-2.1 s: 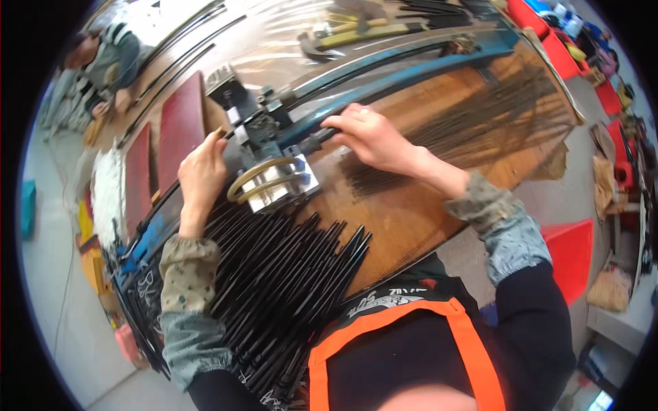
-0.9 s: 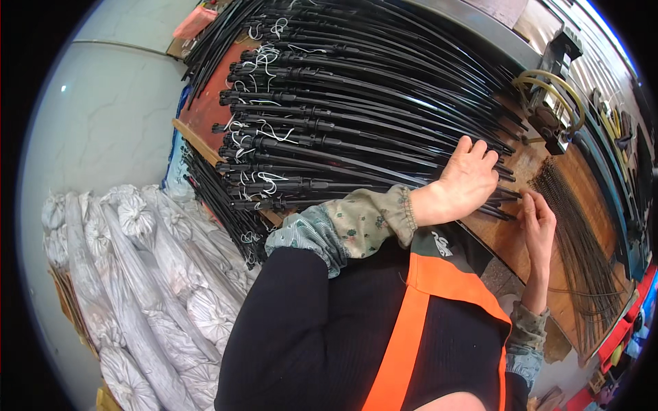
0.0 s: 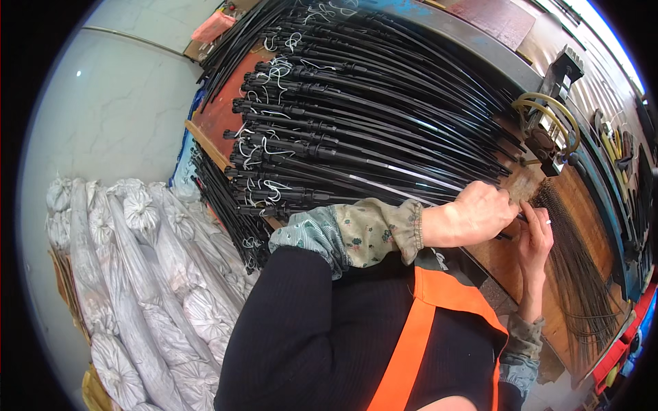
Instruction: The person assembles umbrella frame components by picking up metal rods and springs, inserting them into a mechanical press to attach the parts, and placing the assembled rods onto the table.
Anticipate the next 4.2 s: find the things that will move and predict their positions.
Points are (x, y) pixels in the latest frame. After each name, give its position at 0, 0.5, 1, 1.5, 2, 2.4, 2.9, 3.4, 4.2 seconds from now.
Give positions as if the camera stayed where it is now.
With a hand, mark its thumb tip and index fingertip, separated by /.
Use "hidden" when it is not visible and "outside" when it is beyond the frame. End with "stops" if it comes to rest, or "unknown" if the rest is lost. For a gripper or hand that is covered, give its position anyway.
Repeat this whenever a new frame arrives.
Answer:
black umbrella shaft: (380, 188) (450, 152) (576, 116) (526, 76) (479, 9) outside outside (479, 24) (492, 40)
long thin coil spring: (550, 262) (579, 245) (606, 227) (583, 202) (597, 164) hidden (536, 12) (602, 170) hidden
left hand: (500, 215)/(497, 209) (518, 178)/(536, 180) (574, 126)/(603, 151) (531, 96)/(563, 113) (511, 30)/(536, 28) outside outside (543, 78)/(538, 68) (537, 73)/(525, 66)
right hand: (525, 220)/(523, 203) (553, 216)/(581, 208) (603, 215)/(623, 216) (567, 181)/(581, 165) (597, 199)/(606, 189) (564, 77)/(564, 74) (550, 79)/(552, 83) (624, 217)/(625, 218) (586, 206)/(592, 199)

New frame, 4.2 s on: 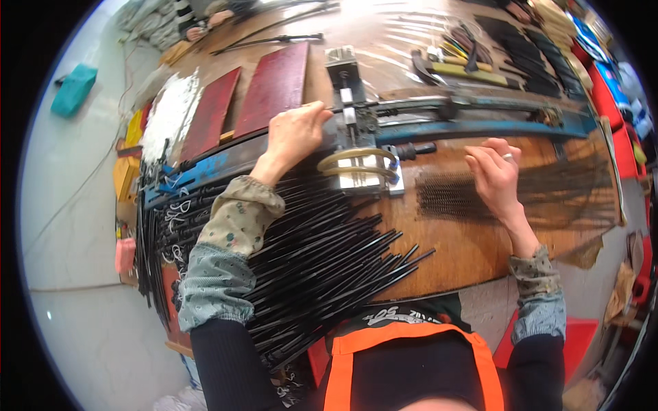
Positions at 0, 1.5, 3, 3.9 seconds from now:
black umbrella shaft: hidden (331, 302) (441, 148) (336, 139)
long thin coil spring: hidden (501, 238) (547, 193) (490, 155)
left hand: (330, 113)/(319, 117) (385, 270)/(378, 271) (462, 161)/(485, 152) (360, 137)/(387, 120)
right hand: (472, 156)/(469, 146) (434, 235)/(432, 228) (535, 162)/(543, 156) (478, 152)/(487, 126)

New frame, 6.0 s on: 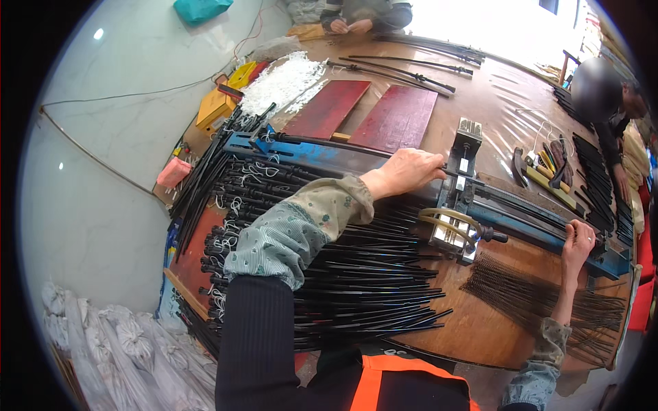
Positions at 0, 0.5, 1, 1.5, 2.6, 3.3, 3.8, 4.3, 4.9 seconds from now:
black umbrella shaft: (375, 152) (373, 152) (378, 163) (352, 129) (373, 95) stops
black umbrella shaft: hidden hidden hidden hidden (356, 260) (333, 280) (341, 230) (517, 220) (475, 212)
long thin coil spring: hidden hidden hidden (532, 297) (538, 311) (519, 314) (528, 315) (572, 305) (556, 297)
left hand: (443, 173)/(432, 168) (438, 169)/(428, 166) (441, 171)/(429, 168) (390, 161)/(390, 160) (432, 281)/(430, 273) (434, 284)/(430, 281) (410, 266)/(419, 260) (517, 227)/(539, 226) (498, 247)/(515, 243)
right hand: (571, 224)/(574, 224) (529, 241)/(532, 226) (495, 245)/(496, 232) (472, 284)/(478, 271) (466, 289)/(464, 281) (447, 285)/(441, 261) (453, 282)/(461, 268) (572, 283)/(583, 275) (536, 272)/(551, 253)

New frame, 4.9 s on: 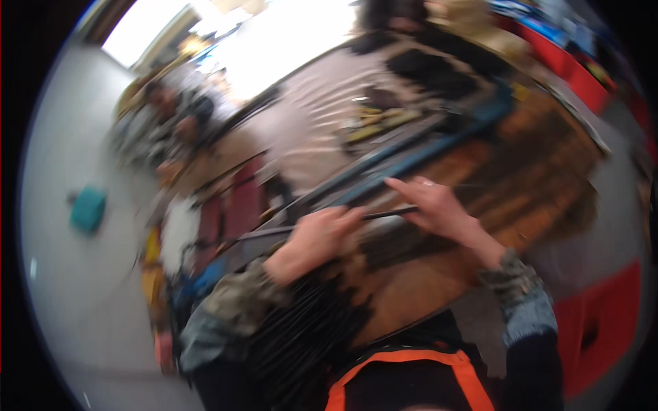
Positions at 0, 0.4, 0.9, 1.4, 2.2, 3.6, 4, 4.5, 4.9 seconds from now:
black umbrella shaft: (303, 226) (251, 237) (266, 248) (196, 255) (215, 262) (252, 246) (223, 235) hidden hidden
long thin coil spring: (452, 200) (401, 190) (377, 212) (247, 136) (337, 168) hidden hidden hidden hidden
left hand: (349, 228)/(360, 210) (309, 225)/(314, 208) (274, 240)/(281, 225) (199, 251)/(195, 243) (238, 246)/(234, 240) (281, 220)/(277, 225) (247, 226)/(244, 225) (304, 289)/(301, 285) (311, 296)/(309, 291)
right hand: (413, 204)/(404, 181) (404, 198)/(401, 172) (357, 213)/(348, 194) (273, 204)/(274, 199) (386, 144)/(386, 141) (360, 222)/(351, 217) (394, 277)/(382, 272) (354, 259)/(360, 254) (353, 259)/(353, 258)

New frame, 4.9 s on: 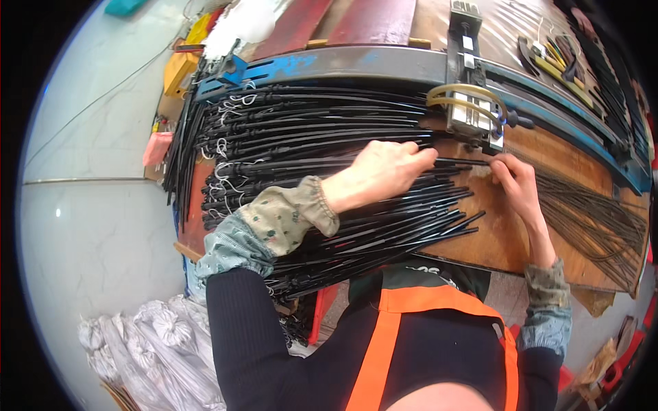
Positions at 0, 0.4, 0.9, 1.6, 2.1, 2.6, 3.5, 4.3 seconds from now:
black umbrella shaft: (360, 164) (436, 140) (513, 113) (445, 63) (349, 42) (271, 79) (264, 54) (273, 65)
long thin coil spring: (565, 200) (573, 200) (595, 199) (568, 144) (524, 83) (472, 19) outside (477, 36)
left hand: (421, 168)/(421, 161) (445, 152)/(464, 142) (527, 133)/(543, 128) (493, 100)/(514, 94) (399, 32)/(411, 21) (298, 72)/(297, 59) (278, 45)/(274, 37) (314, 54)/(317, 41)
right hand: (488, 164)/(481, 161) (515, 171)/(533, 146) (598, 173)/(607, 167) (569, 166)/(578, 149) (564, 132)/(565, 119) (508, 34)/(510, 25) (463, 24)/(451, 21) (547, 88)/(546, 86)

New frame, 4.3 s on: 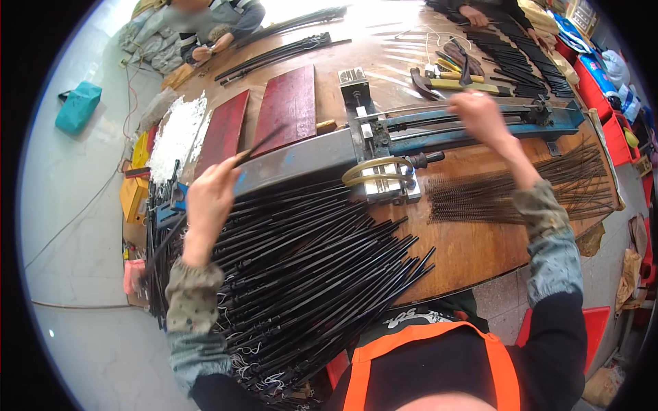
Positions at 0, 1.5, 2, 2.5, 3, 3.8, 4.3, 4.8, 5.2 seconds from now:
black umbrella shaft: (211, 190) (295, 149) (264, 136) hidden hidden hidden hidden hidden hidden
black umbrella shaft: hidden hidden hidden hidden hidden (339, 333) (349, 265) (392, 184) (442, 138)
long thin coil spring: hidden hidden hidden hidden hidden (506, 233) (502, 218) (521, 202) (541, 169)
left hand: (241, 170)/(240, 157) (341, 134)/(329, 138) (304, 128)/(299, 127) (449, 302)/(449, 294) (465, 300)/(464, 292) (385, 295)/(378, 295) (395, 258)/(396, 247) (420, 190)/(429, 181) (460, 156)/(468, 146)
right hand: (453, 105)/(451, 104) (447, 166)/(443, 148) (441, 210)/(447, 198) (441, 227)/(437, 215) (448, 268)/(441, 258) (436, 248)/(431, 243) (444, 232)/(437, 210) (483, 201)/(495, 166) (531, 155)/(539, 135)

